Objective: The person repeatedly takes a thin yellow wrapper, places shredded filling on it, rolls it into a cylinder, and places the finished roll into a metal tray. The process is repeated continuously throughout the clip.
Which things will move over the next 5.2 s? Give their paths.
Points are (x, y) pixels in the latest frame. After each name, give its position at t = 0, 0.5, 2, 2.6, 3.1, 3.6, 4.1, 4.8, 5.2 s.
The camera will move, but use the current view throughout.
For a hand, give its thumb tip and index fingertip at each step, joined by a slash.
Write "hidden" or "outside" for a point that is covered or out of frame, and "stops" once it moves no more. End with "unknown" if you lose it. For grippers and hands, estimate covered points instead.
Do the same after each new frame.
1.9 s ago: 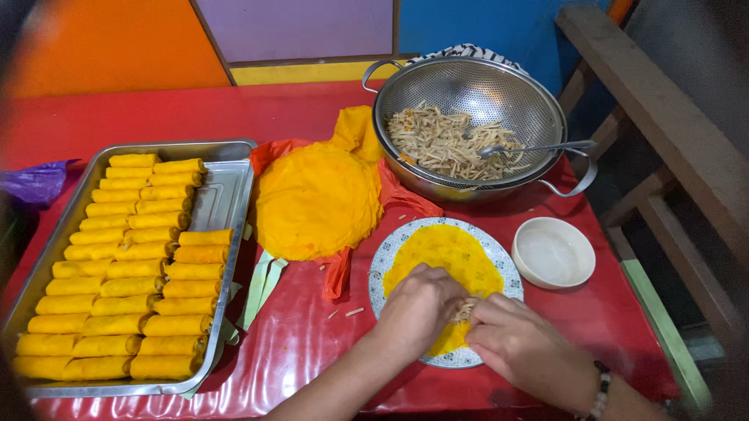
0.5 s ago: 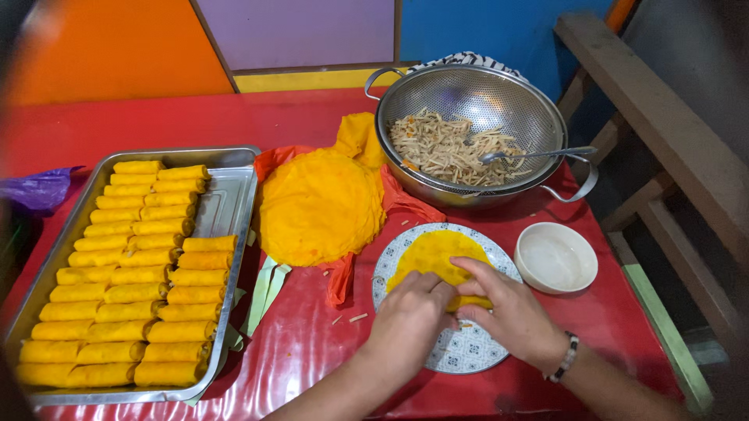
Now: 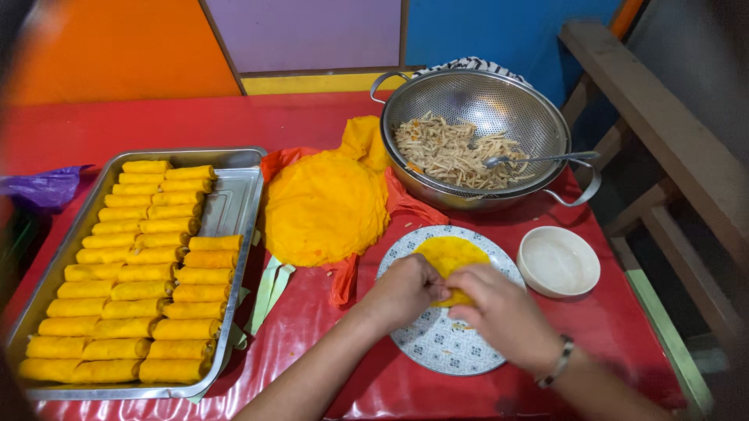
left hand: (446, 298)/(439, 292) (409, 299)/(404, 295) (453, 314)/(457, 303) (456, 314)/(461, 292) (454, 296)/(450, 247) (451, 305)/(445, 288) (450, 291)/(449, 280) (441, 277)/(443, 271) (452, 284)/(458, 258)
right hand: (452, 317)/(453, 286) (462, 314)/(435, 294) (475, 301)/(471, 286) (473, 307)/(472, 302) (462, 313)/(462, 274) (460, 307)/(461, 284) (461, 294)/(460, 283) (462, 283)/(461, 263) (468, 273)/(463, 263)

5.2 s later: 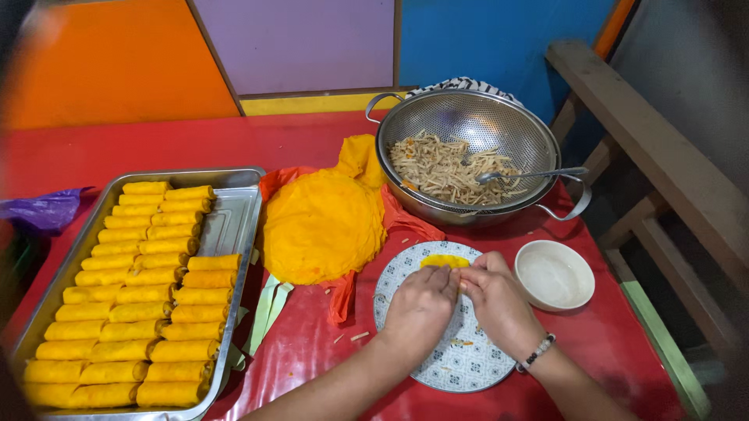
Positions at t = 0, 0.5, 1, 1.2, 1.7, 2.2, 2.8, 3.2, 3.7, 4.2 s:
yellow spring roll wrapper: (446, 267) (455, 273) (453, 316) (449, 322) (442, 318) (459, 306) (392, 302) (194, 229) hidden hidden
left hand: (448, 295)/(453, 270) (442, 279)/(445, 270) (439, 321)/(452, 307) (426, 336)/(450, 317) (421, 350)/(437, 316) (437, 316)/(461, 277) (382, 309)/(387, 288) (182, 230)/(186, 220) (217, 245)/(217, 244) (223, 258)/(235, 250)
right hand: (464, 284)/(459, 274) (461, 285)/(459, 271) (526, 291)/(534, 260) (535, 305)/(534, 271) (447, 353)/(429, 289) (452, 324)/(456, 266) (405, 325)/(392, 299) (413, 311)/(409, 270) (418, 313)/(410, 281) (414, 319)/(406, 291)

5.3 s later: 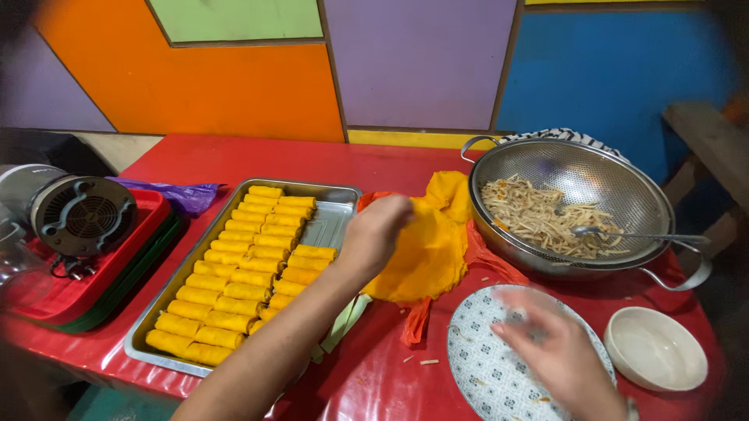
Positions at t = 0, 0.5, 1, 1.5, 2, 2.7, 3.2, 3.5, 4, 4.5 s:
yellow spring roll wrapper: (415, 249) (522, 309) (533, 308) (533, 341) stops
metal spoon: (630, 235) (630, 235) (630, 235) (630, 235) (603, 212) (618, 216) (630, 219) (632, 217) (633, 213) (621, 247)
portion of shredded filling: hidden hidden hidden hidden hidden hidden hidden (567, 217) (578, 218) (566, 248)
left hand: (402, 215)/(408, 209) (500, 278)/(507, 249) (502, 354)/(518, 344) (520, 398)/(511, 381) (487, 268)/(492, 256) (497, 279)/(502, 271) (496, 280)/(503, 271) (497, 279)/(503, 270) (494, 278)/(501, 270) (491, 257)/(497, 241)
right hand: (496, 332)/(499, 295) (550, 268)/(536, 263) (597, 352)/(582, 328) (615, 361)/(589, 333) (618, 214)/(619, 216) (584, 214)/(576, 216) (543, 219)/(590, 226) (555, 214)/(600, 231) (575, 202)/(619, 227) (572, 253)/(624, 269)

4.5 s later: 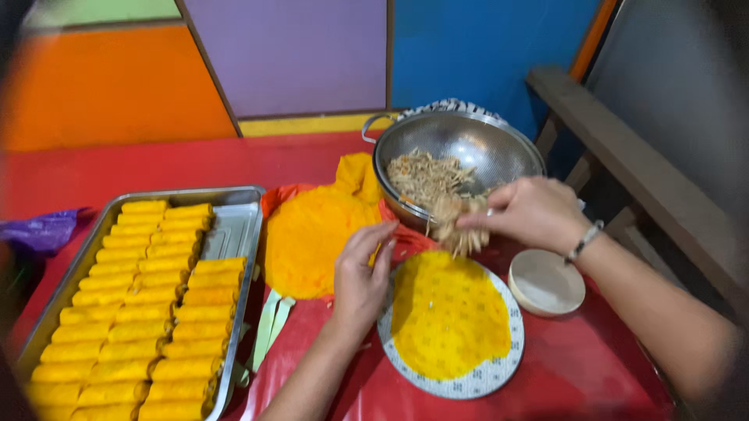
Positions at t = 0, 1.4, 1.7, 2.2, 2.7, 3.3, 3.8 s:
metal spoon: (503, 215) (496, 186) stops
portion of shredded filling: (459, 223) (456, 322) (461, 325) (461, 321) (459, 319) (450, 314) (447, 317)
left hand: (392, 246)/(395, 229) (447, 339)/(461, 306) (454, 337)/(462, 311) (459, 337)/(460, 308) (463, 336)/(459, 309) (439, 337)/(439, 317) (435, 331)/(439, 308)
right hand: (464, 229)/(509, 234) (487, 303)/(462, 277) (480, 316)/(452, 278) (480, 318)/(457, 281) (496, 261)/(479, 230) (450, 335)/(435, 271) (452, 330)/(430, 274)

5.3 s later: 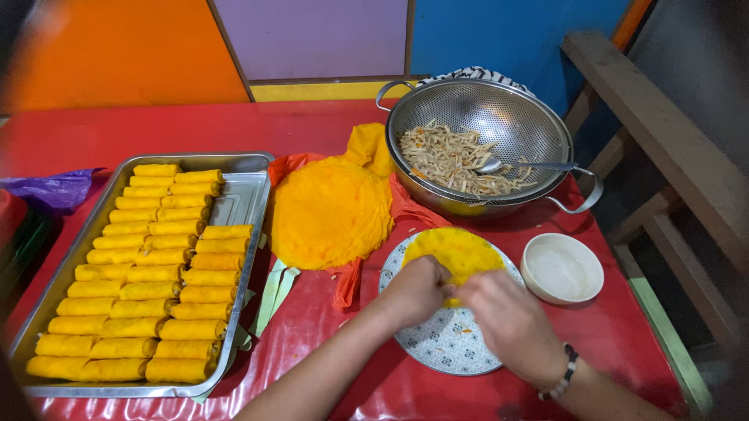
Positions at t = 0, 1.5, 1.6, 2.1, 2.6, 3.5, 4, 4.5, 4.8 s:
left hand: (454, 293)/(443, 297) (405, 297)/(401, 283) (403, 297)/(396, 291) (449, 299)/(453, 283) (449, 302)/(461, 279) (454, 305)/(459, 289) (456, 301)/(463, 276) (458, 279)/(451, 233) (445, 289)/(437, 267)
right hand: (472, 308)/(463, 290) (454, 298)/(437, 278) (455, 297)/(433, 279) (461, 291)/(461, 265) (505, 292)/(497, 288) (475, 288)/(475, 278) (470, 291)/(469, 277) (459, 288)/(453, 268) (459, 288)/(454, 266)

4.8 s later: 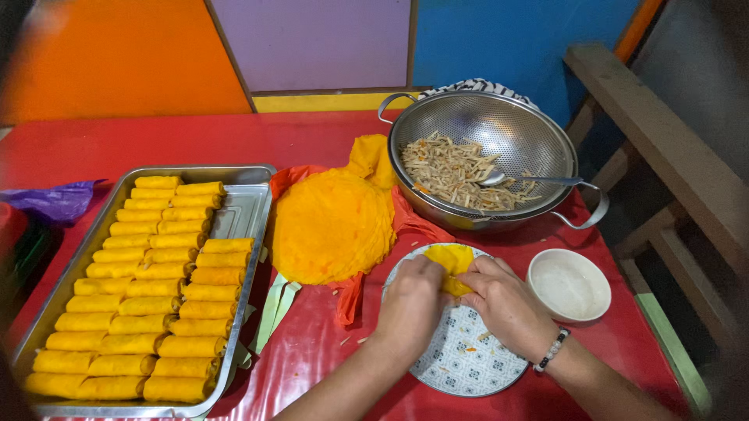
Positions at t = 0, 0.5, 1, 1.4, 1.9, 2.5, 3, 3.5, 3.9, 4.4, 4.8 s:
yellow spring roll wrapper: (451, 269) (457, 271) (456, 300) (458, 299) (460, 295) (452, 296) (455, 296) (461, 294) (467, 296) (472, 297) (462, 343)
left hand: (448, 301)/(440, 279) (450, 293)/(447, 283) (451, 314)/(445, 303) (455, 328)/(460, 306) (454, 308)/(456, 296) (438, 315)/(436, 285) (441, 307)/(445, 291) (444, 284)/(445, 282) (450, 306)/(457, 287) (461, 308)/(472, 280) (442, 347)/(464, 331)
right hand: (463, 300)/(458, 277) (459, 297)/(457, 285) (463, 319)/(459, 313) (464, 316)/(465, 292) (465, 314)/(461, 299) (466, 308)/(462, 297) (466, 303)/(462, 295) (463, 300)/(461, 287) (467, 309)/(465, 280) (471, 310)/(471, 288) (555, 296)/(554, 280)

